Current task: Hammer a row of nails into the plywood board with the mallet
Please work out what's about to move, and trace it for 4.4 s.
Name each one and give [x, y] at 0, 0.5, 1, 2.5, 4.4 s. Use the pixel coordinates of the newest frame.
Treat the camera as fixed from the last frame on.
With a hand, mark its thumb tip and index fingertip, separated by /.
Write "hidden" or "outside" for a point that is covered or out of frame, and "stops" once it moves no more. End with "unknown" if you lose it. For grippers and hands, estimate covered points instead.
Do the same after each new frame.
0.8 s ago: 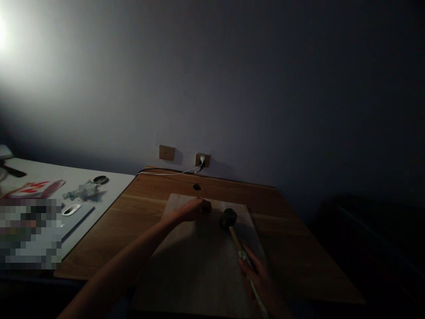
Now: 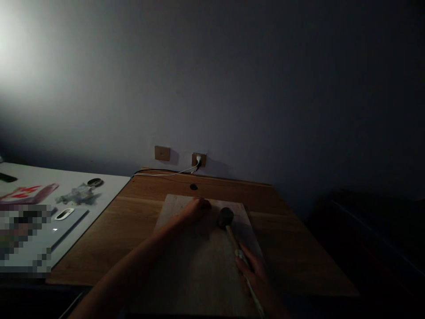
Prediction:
rubber mallet: [236, 247] [228, 231] [224, 229] [231, 245] [226, 246]
left hand: [205, 210]/[210, 210] [205, 211]/[210, 204] [205, 210]/[210, 202] [196, 209]/[201, 208] unknown
right hand: [235, 255]/[233, 245] [225, 234]/[223, 226] [219, 232]/[218, 224] [231, 253]/[231, 243] [225, 254]/[225, 244]

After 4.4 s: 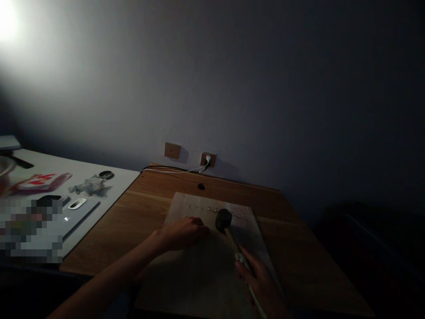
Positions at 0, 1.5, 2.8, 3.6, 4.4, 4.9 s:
rubber mallet: [236, 250] [227, 231] [218, 228] [238, 247] [236, 250] [223, 230]
small metal nail: hidden hidden hidden [212, 224] [197, 204] [199, 203]
right hand: [236, 258]/[233, 247] [223, 234]/[223, 224] [213, 230]/[213, 221] [237, 255]/[235, 244] [235, 255]/[234, 246] [218, 233]/[217, 224]

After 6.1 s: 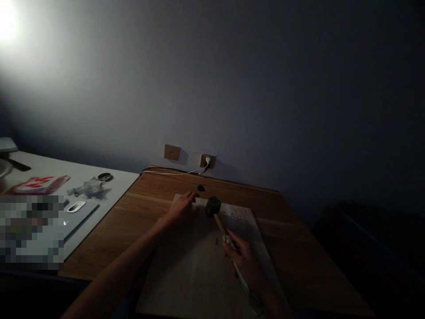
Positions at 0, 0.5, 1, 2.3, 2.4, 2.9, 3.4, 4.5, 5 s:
rubber mallet: [225, 237] [241, 252] [241, 251] [225, 245] [222, 237] [206, 225] [213, 234] [225, 258] [225, 258]
small metal nail: [216, 241] [218, 239] [213, 238] [193, 205] [193, 205] [187, 199] [192, 206] stops
left hand: [196, 210]/[200, 199] [216, 244]/[216, 245] [210, 241]/[208, 245] [187, 208]/[192, 207] [187, 208]/[192, 206] [186, 208]/[192, 196] [187, 208]/[192, 198] stops
right hand: [223, 241]/[222, 229] [240, 258]/[237, 245] [240, 259]/[238, 246] [224, 251]/[222, 240] [219, 242]/[217, 231] [202, 228]/[199, 220] [210, 236]/[209, 226] [277, 314]/[273, 305] unknown

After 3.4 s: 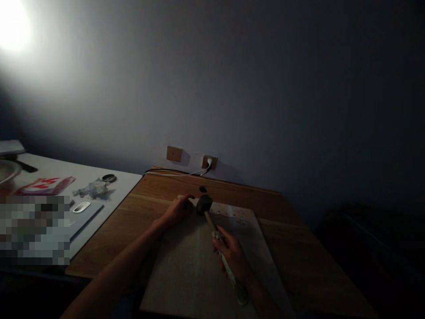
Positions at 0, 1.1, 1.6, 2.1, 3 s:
rubber mallet: [216, 234] [229, 259] stops
left hand: [190, 209]/[195, 199] [190, 210]/[195, 201] [190, 210]/[194, 201] [190, 210]/[194, 202] [177, 225]/[179, 213]
right hand: [213, 236]/[212, 226] [280, 311]/[276, 302] unknown

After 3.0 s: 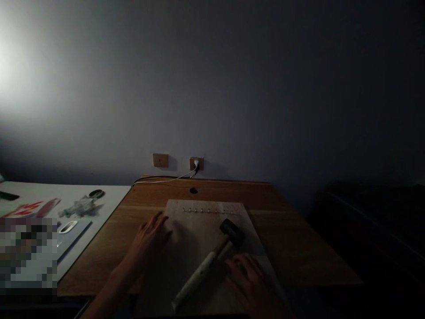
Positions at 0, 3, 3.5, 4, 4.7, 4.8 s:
left hand: [168, 230]/[169, 218] [157, 246]/[162, 243] stops

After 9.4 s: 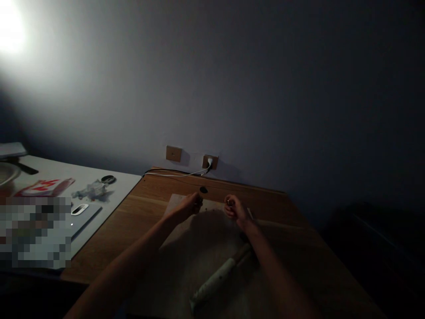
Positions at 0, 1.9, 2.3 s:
right hand: [221, 197]/[221, 205] [215, 205]/[209, 199] [234, 232]/[228, 224]

